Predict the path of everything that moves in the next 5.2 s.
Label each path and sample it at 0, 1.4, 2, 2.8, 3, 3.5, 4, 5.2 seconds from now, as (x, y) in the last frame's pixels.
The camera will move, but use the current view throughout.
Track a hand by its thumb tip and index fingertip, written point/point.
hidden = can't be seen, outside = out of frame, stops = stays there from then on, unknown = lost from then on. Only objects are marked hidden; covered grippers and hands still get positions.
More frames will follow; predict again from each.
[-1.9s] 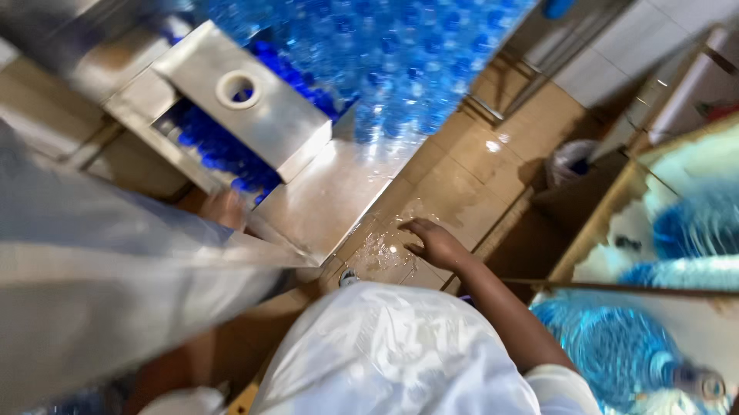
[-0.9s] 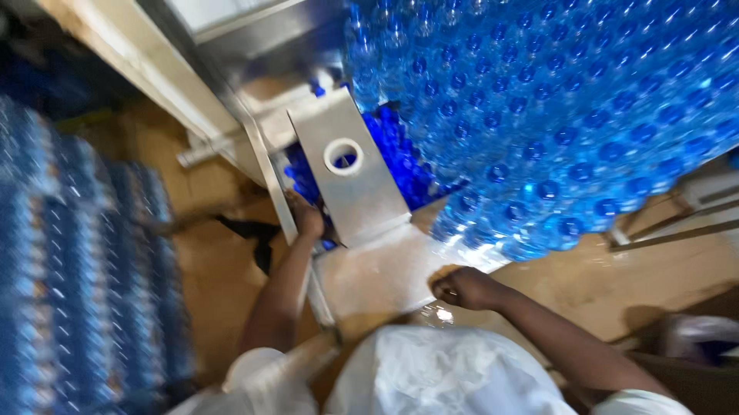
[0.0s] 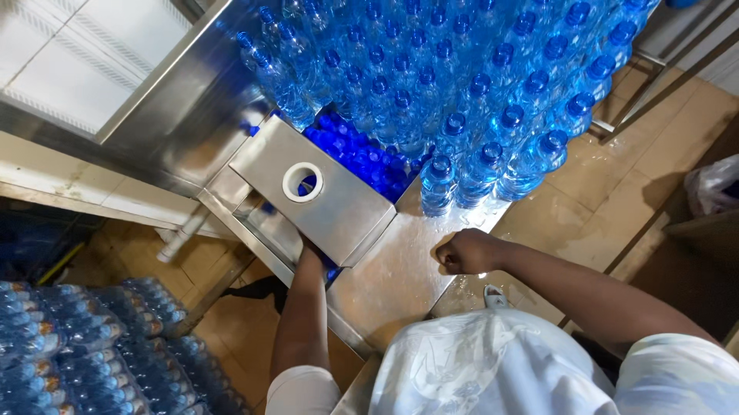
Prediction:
left hand: (289, 197)/(293, 201) (347, 274)/(310, 248) (294, 208)/(299, 203) (303, 187)/(308, 193) (302, 196)/(316, 196) (356, 268)/(331, 243) (360, 255)/(334, 249) (282, 224)/(291, 228)
right hand: (445, 275)/(450, 271) (445, 267)/(447, 266) (444, 267)/(446, 267) (445, 266)/(446, 265) (447, 263)/(448, 262) (440, 267)/(441, 265) (436, 278)/(436, 277) (306, 269)/(309, 272)

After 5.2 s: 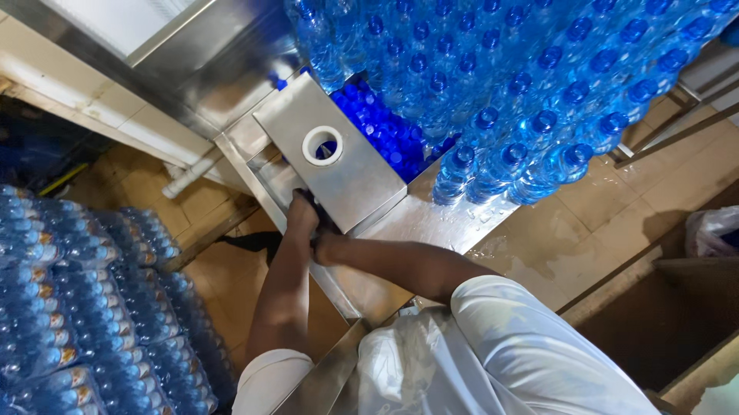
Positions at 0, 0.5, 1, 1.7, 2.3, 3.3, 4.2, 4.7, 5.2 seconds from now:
clear blue water bottle: (552, 172) (552, 172) (552, 172) (552, 172) (542, 179) (426, 195) (282, 129) (222, 82) (245, 67)
handful of blue bottle caps: hidden (273, 254) (329, 237) (404, 215) (409, 228) (417, 224) stops
left hand: (296, 184)/(302, 189) (262, 258)/(249, 241) unknown
right hand: (310, 232)/(312, 235) (373, 267)/(375, 255) (415, 240)/(420, 232) (598, 135)/(600, 129) (548, 170)/(545, 163) (488, 125)/(475, 134) (230, 67)/(236, 59) (185, 68)/(180, 40) (206, 75)/(178, 11)

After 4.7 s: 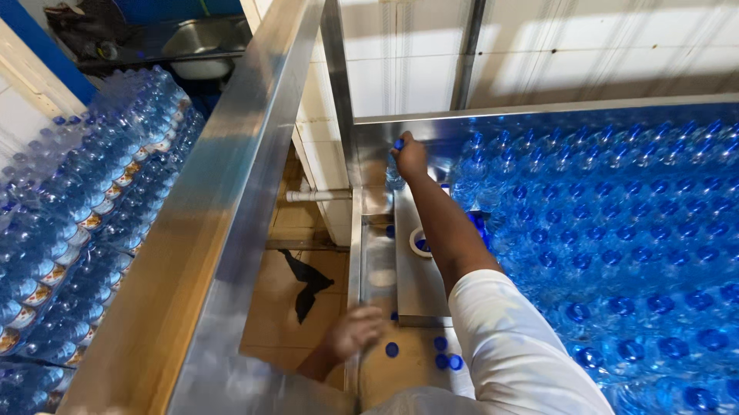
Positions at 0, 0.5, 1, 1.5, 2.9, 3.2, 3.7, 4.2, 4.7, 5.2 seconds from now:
clear blue water bottle: (396, 167) (415, 168) stops
clear blue water bottle: (527, 350) (527, 350) (527, 350) (522, 355) (418, 310) (398, 284) (393, 253) (381, 179) (394, 179) (394, 179)
left hand: (376, 341)/(385, 327) (412, 368)/(426, 362) (413, 355)/(428, 358) (397, 321)/(413, 326) (382, 272)/(395, 288) (359, 252)/(370, 271) (379, 293)/(373, 259) (393, 283)/(379, 250) (450, 366)/(457, 375) (462, 349)/(457, 320)
right hand: (385, 148)/(395, 133) (396, 160)/(410, 122) (420, 404)/(408, 393) (513, 345)/(500, 344) (463, 320)/(468, 313) (444, 303)/(455, 275) (428, 213)/(436, 245) (360, 161)/(368, 149) (412, 158)/(417, 169) (448, 365)/(450, 337)

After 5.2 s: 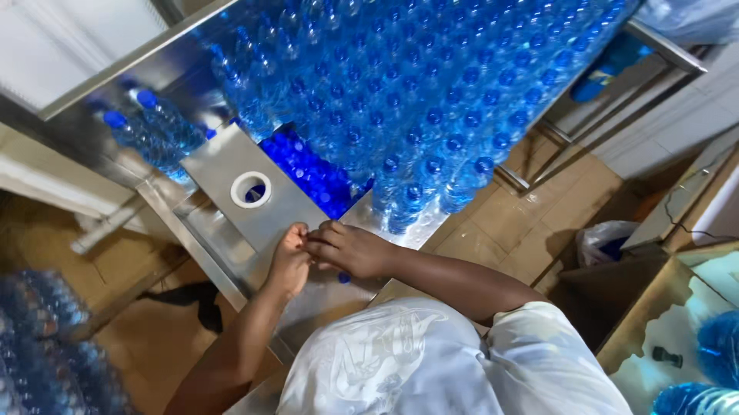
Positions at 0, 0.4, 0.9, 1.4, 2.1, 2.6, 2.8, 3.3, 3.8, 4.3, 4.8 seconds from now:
clear blue water bottle: (403, 207) (406, 213) (365, 237) (265, 251) (228, 244) (123, 217) (101, 195) (113, 170) stops
clear blue water bottle: (468, 184) (468, 184) (468, 184) (468, 184) (468, 184) (468, 184) (468, 184) (468, 184) (468, 184) (464, 194) (464, 204)
left hand: (326, 250)/(307, 233) (288, 244)/(293, 226) (274, 245)/(297, 243) (209, 245)/(239, 251) (189, 280)/(182, 270) (188, 269)/(118, 259) (222, 267)/(168, 249) (221, 244)/(194, 232) (256, 238)/(252, 224) (239, 279)/(246, 267) (223, 292)/(228, 279)
right hand: (312, 277)/(300, 254) (389, 196)/(397, 182) (374, 225)/(375, 212) (310, 232)/(300, 218) (259, 185)/(258, 196) (58, 186)/(75, 173) (43, 205)/(32, 180) (82, 179)/(58, 135) (349, 252)/(345, 244) (451, 181)/(457, 180) (461, 195)/(465, 196)

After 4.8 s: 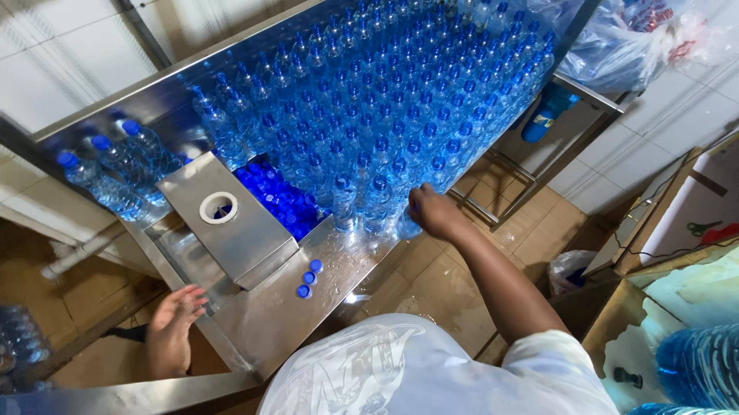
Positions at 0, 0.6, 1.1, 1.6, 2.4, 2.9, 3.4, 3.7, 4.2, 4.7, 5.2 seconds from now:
clear blue water bottle: (411, 219) (314, 225) (301, 243) (279, 249) (317, 266) (191, 281) (120, 201) (121, 182) (127, 187) stops
blue bottle cap: hidden hidden hidden hidden hidden hidden (310, 277) (309, 273) (308, 263) (321, 209) (344, 196)
left hand: (185, 298)/(193, 288) (242, 272)/(240, 238) (249, 285)/(265, 264) (233, 270)/(249, 275) (311, 314)/(332, 312) (193, 267)/(178, 268) (147, 182)/(101, 193) (152, 169)/(99, 173) (135, 169)/(103, 184) (212, 151)/(210, 154) (219, 164)/(213, 173)
right hand: (411, 213)/(414, 213) (362, 195)/(369, 193) (345, 191)/(323, 189) (305, 204)/(302, 195) (320, 201)/(319, 216) (245, 291)/(236, 266) (317, 289)/(298, 293) (309, 285)/(297, 286) (311, 275)/(297, 276) (327, 224)/(312, 221) (348, 210)/(337, 205)

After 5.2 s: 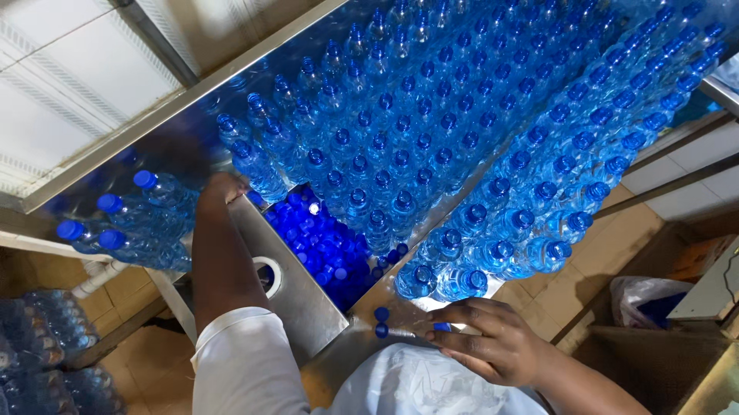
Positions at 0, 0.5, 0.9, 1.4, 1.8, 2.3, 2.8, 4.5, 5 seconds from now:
clear blue water bottle: (260, 171) (260, 171) (260, 171) (260, 171) (260, 171) (316, 231) (348, 241) (381, 65) (351, 51)
blue bottle cap: (441, 327) (446, 328) (464, 327) (404, 298) (518, 289) (508, 297) hidden hidden hidden
left hand: (254, 190)/(247, 199) (267, 204)/(251, 182) (246, 197)/(236, 190) (231, 197)/(223, 193) (361, 259)/(365, 256) (316, 260)/(335, 224) (358, 279)/(331, 209) unknown
right hand: (448, 355)/(431, 342) (456, 356)/(436, 342) (472, 357)/(452, 343) (407, 327)/(388, 304) (521, 317)/(490, 316) (511, 319)/(487, 328) (345, 298)/(364, 232) (380, 84)/(398, 49) (366, 42)/(378, 10)

